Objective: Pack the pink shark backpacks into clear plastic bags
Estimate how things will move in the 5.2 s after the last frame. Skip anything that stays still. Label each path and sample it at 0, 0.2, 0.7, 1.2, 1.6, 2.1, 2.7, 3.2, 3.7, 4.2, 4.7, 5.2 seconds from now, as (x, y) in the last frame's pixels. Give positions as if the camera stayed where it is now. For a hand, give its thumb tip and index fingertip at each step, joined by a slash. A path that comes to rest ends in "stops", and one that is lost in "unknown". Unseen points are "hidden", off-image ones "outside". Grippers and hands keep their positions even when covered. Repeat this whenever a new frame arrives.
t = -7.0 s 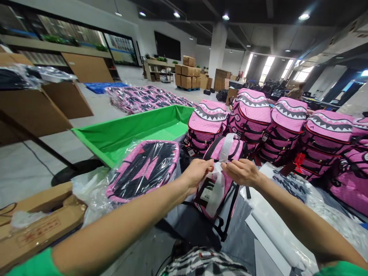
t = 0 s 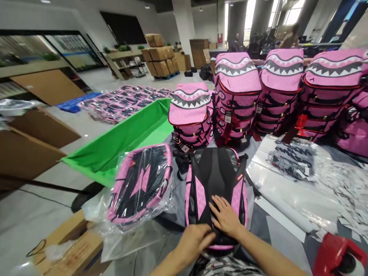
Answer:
pink shark backpack: (216, 195) (217, 197) (209, 197) (209, 189) (206, 188) (209, 190) (213, 193) (214, 190) (214, 191) (213, 191) (215, 189) (218, 184)
left hand: (210, 230)/(210, 230) (200, 164)/(192, 158) (178, 170)/(175, 171) (174, 152)/(174, 159) (167, 157)/(170, 156) (198, 148)/(199, 151) (206, 152)/(204, 152) (230, 164)/(234, 159) (236, 165)/(241, 162) (239, 163)/(240, 166) (226, 201)/(228, 207) (209, 146)/(209, 147)
right hand: (211, 218)/(206, 203) (215, 226)/(207, 209) (197, 174)/(192, 170) (186, 166)/(186, 167) (184, 160)/(180, 156) (197, 199)/(195, 201) (214, 228)/(220, 222) (239, 151)/(241, 155) (231, 174)/(233, 176) (240, 162)/(247, 162) (223, 157)/(224, 150) (224, 159)/(224, 150)

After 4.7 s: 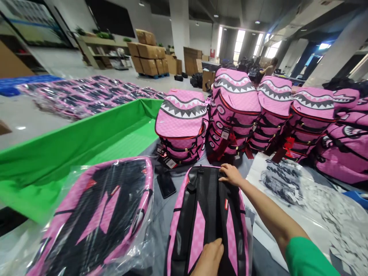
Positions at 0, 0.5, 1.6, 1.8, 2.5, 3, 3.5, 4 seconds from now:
pink shark backpack: (210, 222) (212, 213) (211, 219) (210, 219) (212, 220) (213, 200) (212, 202) (211, 204)
left hand: (226, 242)/(226, 247) (203, 163)/(202, 165) (214, 184)/(207, 175) (219, 197)/(214, 181) (218, 191)/(215, 177) (222, 201)/(221, 201) (215, 233)/(216, 232) (210, 215)/(211, 200)
right hand: (219, 178)/(219, 169) (219, 180)/(219, 169) (214, 179)/(218, 177) (216, 178)/(218, 175) (228, 179)/(228, 172) (215, 206)/(216, 194) (217, 210)/(211, 204) (209, 259)/(205, 251)

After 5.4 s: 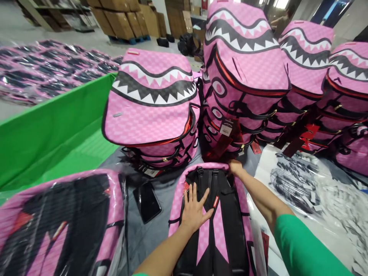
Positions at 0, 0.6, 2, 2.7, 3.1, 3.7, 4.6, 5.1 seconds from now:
pink shark backpack: (212, 226) (211, 232) (210, 267) outside (225, 268) (226, 257) stops
clear plastic bag: (299, 195) (299, 195) (299, 195) (299, 195) (299, 195) (297, 209) (281, 240) outside
left hand: (209, 208)/(207, 189) (211, 204)/(208, 186) outside/(160, 266) outside/(148, 275) (186, 274)/(182, 248) (229, 272)/(242, 258) (222, 253)/(226, 255) unknown
right hand: (228, 178)/(226, 167) (228, 180)/(228, 169) (240, 231)/(247, 234) (238, 228)/(238, 229) (260, 253)/(259, 249) (264, 211)/(264, 215) (232, 274)/(228, 264) outside

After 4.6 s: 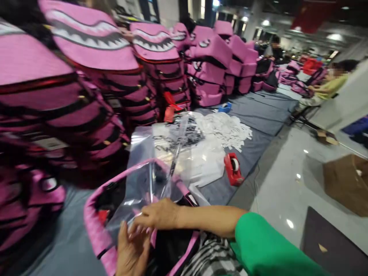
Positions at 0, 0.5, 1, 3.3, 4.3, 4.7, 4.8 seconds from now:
clear plastic bag: (158, 169) (173, 179) (175, 180) (110, 164) (134, 231) (130, 236) (128, 237)
right hand: (143, 218)/(140, 217) (149, 248)/(156, 243) (143, 240)/(145, 227) (165, 169)/(160, 163) (202, 199)/(199, 199) unknown

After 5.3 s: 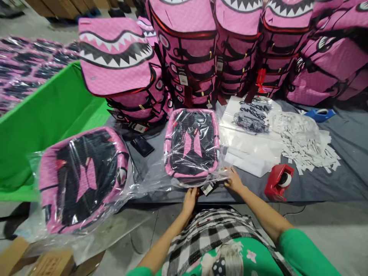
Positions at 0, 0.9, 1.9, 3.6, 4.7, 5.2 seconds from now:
clear plastic bag: (192, 152) (197, 156) (197, 156) (200, 154) (198, 163) (198, 166)
hang tag: (208, 187) (222, 199) (224, 192) hidden hidden hidden
left hand: (199, 189)/(199, 190) (219, 189)/(212, 193) (226, 194)/(222, 202) unknown
right hand: (225, 184)/(220, 177) (225, 193)/(223, 183) (225, 200)/(228, 194) (231, 183)/(227, 177) (242, 196)/(246, 201) (246, 207)/(247, 205)

